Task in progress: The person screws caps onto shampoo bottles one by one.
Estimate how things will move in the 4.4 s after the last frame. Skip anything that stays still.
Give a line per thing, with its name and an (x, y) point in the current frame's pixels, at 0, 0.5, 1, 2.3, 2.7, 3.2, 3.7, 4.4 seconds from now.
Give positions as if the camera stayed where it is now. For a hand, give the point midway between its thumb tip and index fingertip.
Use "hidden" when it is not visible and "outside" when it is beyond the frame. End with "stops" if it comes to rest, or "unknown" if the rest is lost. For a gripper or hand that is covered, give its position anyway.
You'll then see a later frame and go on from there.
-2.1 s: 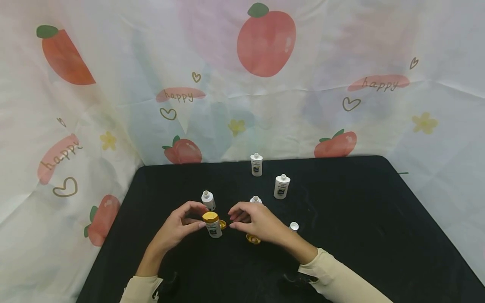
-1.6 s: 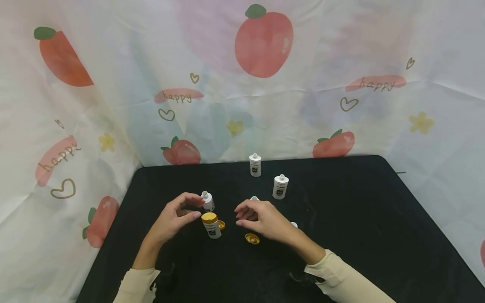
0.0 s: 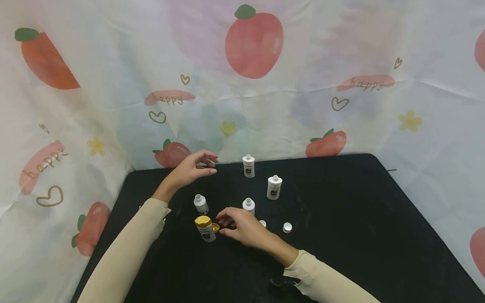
white shampoo bottle: (249, 167) (249, 167) (249, 167) (249, 167) (249, 166) (248, 165) (244, 162) (237, 161)
left hand: (226, 165) (237, 157) (248, 155) (258, 163) (258, 161) (256, 160) (252, 157) (244, 156)

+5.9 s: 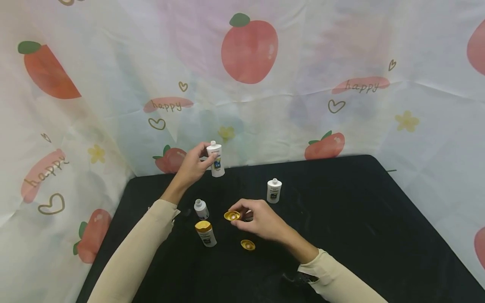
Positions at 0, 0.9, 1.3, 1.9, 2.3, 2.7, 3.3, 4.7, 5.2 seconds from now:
white shampoo bottle: (216, 160) (220, 171) (220, 178) (227, 193) (232, 200) (235, 202) (241, 201) (246, 205) (247, 205)
gold oval cap: (232, 215) (243, 203) (251, 198) (257, 189) (257, 187) (260, 181) (262, 178) (251, 177) (248, 181)
left hand: (226, 152) (230, 162) (230, 170) (237, 185) (242, 191) (246, 194) (251, 192) (256, 197) (258, 197)
right hand: (240, 217) (250, 205) (255, 200) (260, 192) (261, 188) (266, 183) (269, 180) (260, 178) (257, 183)

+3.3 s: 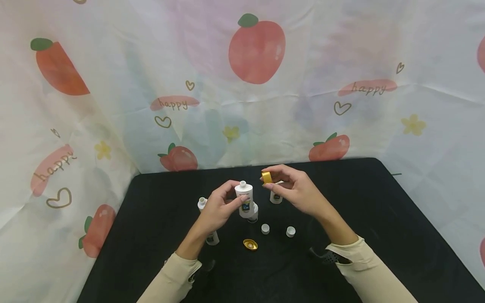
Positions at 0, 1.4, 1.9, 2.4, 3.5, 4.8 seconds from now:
gold oval cap: (267, 178) (257, 177) (254, 181) (253, 182) (252, 184) (249, 184)
right hand: (274, 180) (265, 178) (262, 182) stops

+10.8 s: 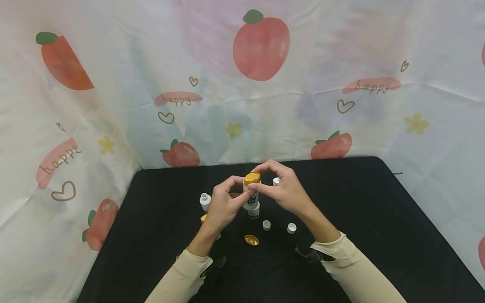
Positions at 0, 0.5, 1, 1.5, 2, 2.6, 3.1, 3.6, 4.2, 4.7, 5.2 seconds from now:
white shampoo bottle: (251, 194) (250, 193) (249, 193) (250, 192) (247, 192) (244, 197) (241, 205) (236, 213) (233, 221) (233, 224) (234, 226)
gold oval cap: (252, 178) (251, 178) (250, 178) (250, 178) (247, 177) (244, 184) (240, 191) (236, 200) (232, 211) (231, 214) (231, 216)
left hand: (262, 186) (261, 186) (260, 186) (259, 185) (256, 186) (249, 188) (247, 194) (243, 204) (239, 214) stops
right hand: (260, 180) (260, 180) (260, 179) (259, 179) (259, 179) (254, 186) (251, 193) (247, 202) (242, 212) (242, 216) (242, 217)

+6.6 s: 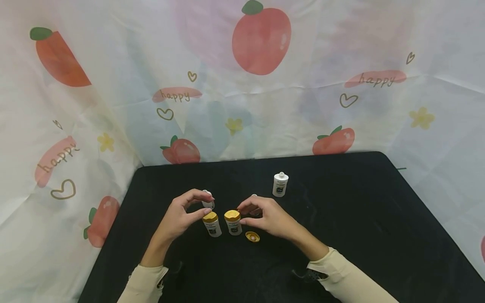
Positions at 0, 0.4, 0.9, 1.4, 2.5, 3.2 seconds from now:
left hand: (219, 205) (220, 200) (234, 184) (250, 170) (278, 162) (287, 170)
right hand: (248, 215) (254, 215) (261, 221) (265, 228) (263, 234) (262, 234)

